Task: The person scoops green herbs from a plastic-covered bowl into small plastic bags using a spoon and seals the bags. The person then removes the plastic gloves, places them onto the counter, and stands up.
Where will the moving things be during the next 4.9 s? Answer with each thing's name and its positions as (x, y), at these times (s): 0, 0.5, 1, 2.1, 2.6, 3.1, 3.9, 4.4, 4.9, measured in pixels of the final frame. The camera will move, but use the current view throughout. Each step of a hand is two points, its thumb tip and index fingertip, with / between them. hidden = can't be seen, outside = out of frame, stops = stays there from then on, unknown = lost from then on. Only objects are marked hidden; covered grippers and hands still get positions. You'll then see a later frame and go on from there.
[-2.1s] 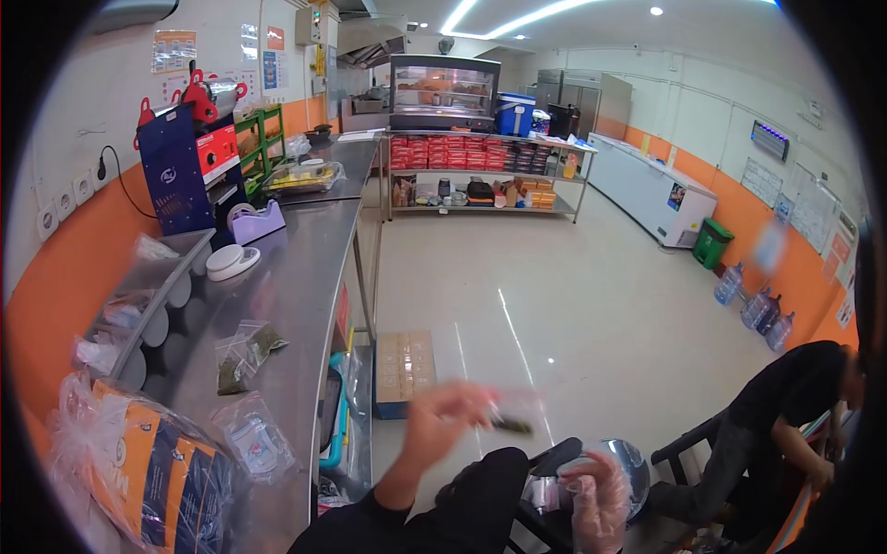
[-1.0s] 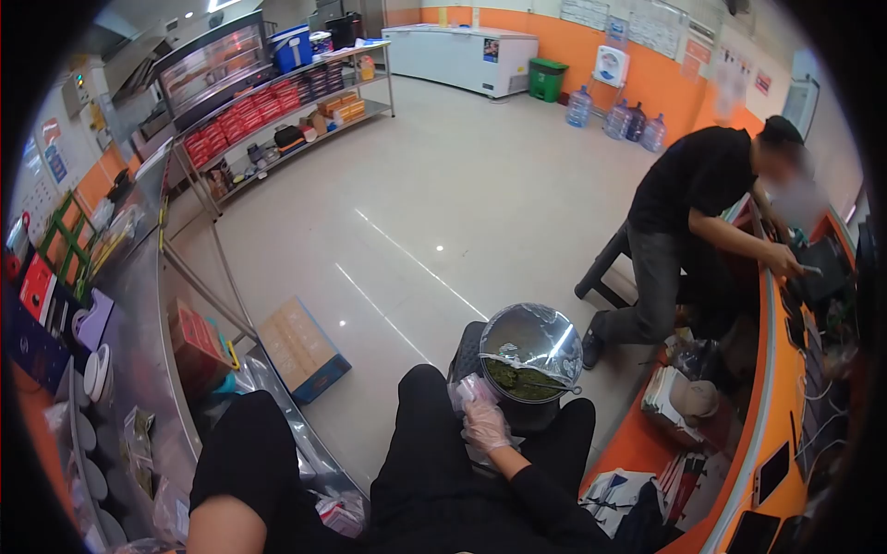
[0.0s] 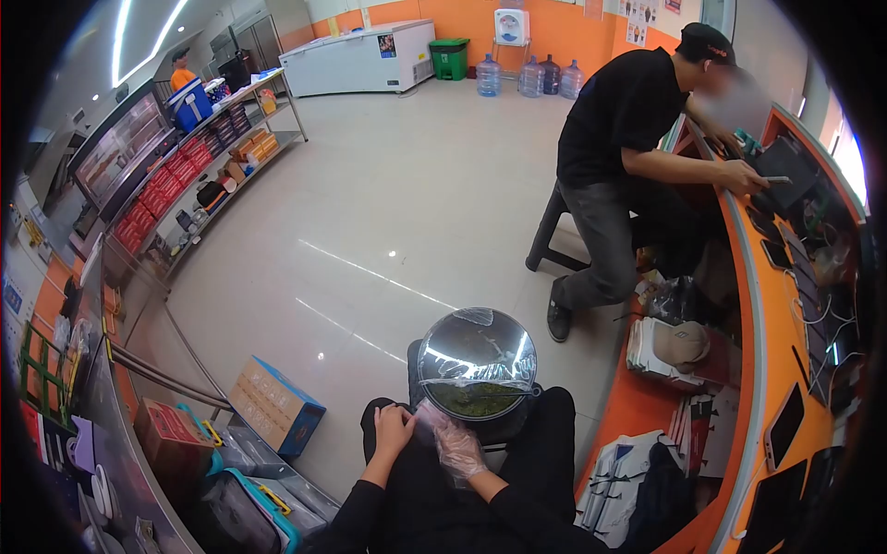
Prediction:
small empty clear plastic bag: (431, 417) (427, 413) (417, 435) hidden outside (437, 542) (433, 452) (432, 424) (430, 373)
clear disposable plastic glove: (459, 450) (455, 450) (459, 462) hidden (491, 549) (492, 542) (474, 461) (482, 456) (469, 402)
black plastic stool: (450, 397) (450, 397) (450, 397) (450, 397) (450, 397) (450, 397) (450, 397) (459, 409) (453, 365)
left hand: (416, 418)/(408, 418) (373, 420)/(379, 416) (403, 447)/(404, 435) unknown

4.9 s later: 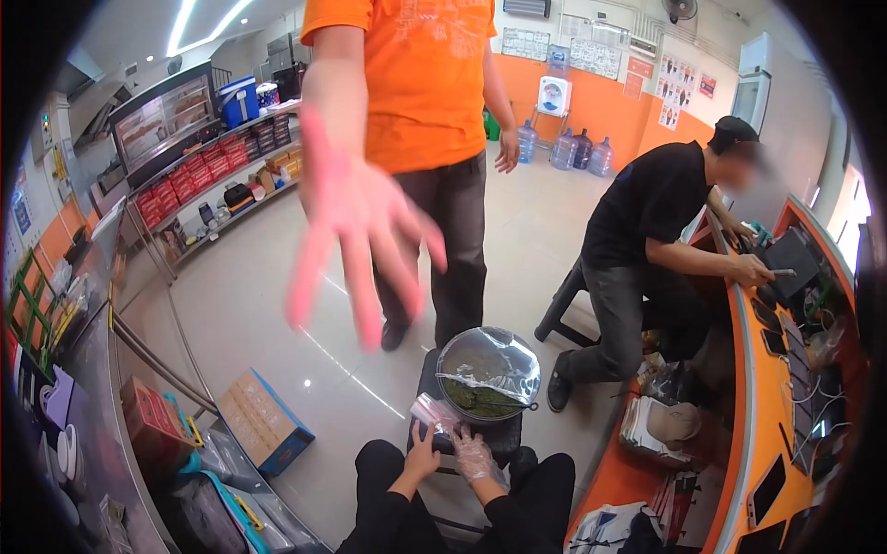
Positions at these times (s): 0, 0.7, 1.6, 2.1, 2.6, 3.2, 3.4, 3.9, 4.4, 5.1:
clear disposable plastic glove: (474, 456) (475, 453) (533, 496) (532, 506) (531, 485) (464, 499) (441, 506) (407, 504) (407, 506) (402, 529)
left hand: (437, 454)/(431, 422) (414, 463)/(405, 441) (471, 446)/(471, 421) (499, 487)/(490, 459) outside/(525, 524) (484, 548)/(478, 509) outside/(464, 513) (438, 544)/(426, 498) (432, 538)/(425, 487) (379, 552)/(391, 480)
right hand: (461, 451)/(454, 430) (463, 447)/(461, 419) (519, 469)/(514, 461) (534, 465)/(541, 463) (533, 443)/(551, 435) (452, 466)/(471, 427) (422, 480)/(440, 438) (403, 499)/(418, 468) (410, 493)/(423, 464) (385, 537)/(394, 498)

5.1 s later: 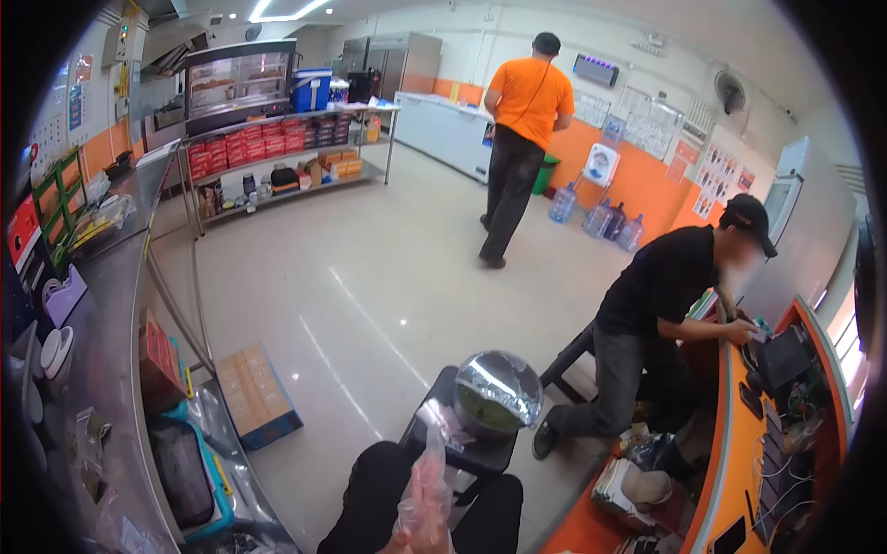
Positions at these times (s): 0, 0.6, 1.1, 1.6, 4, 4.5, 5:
clear disposable plastic glove: (424, 501) (407, 494) (387, 487) (386, 503) hidden hidden hidden
left hand: (403, 516)/(417, 460) (368, 490)/(392, 456) (347, 465)/(393, 445) (351, 471)/(411, 467) unknown
right hand: (405, 508)/(425, 471) (380, 518)/(396, 480) (464, 493)/(462, 475) (431, 537)/(432, 525) unknown

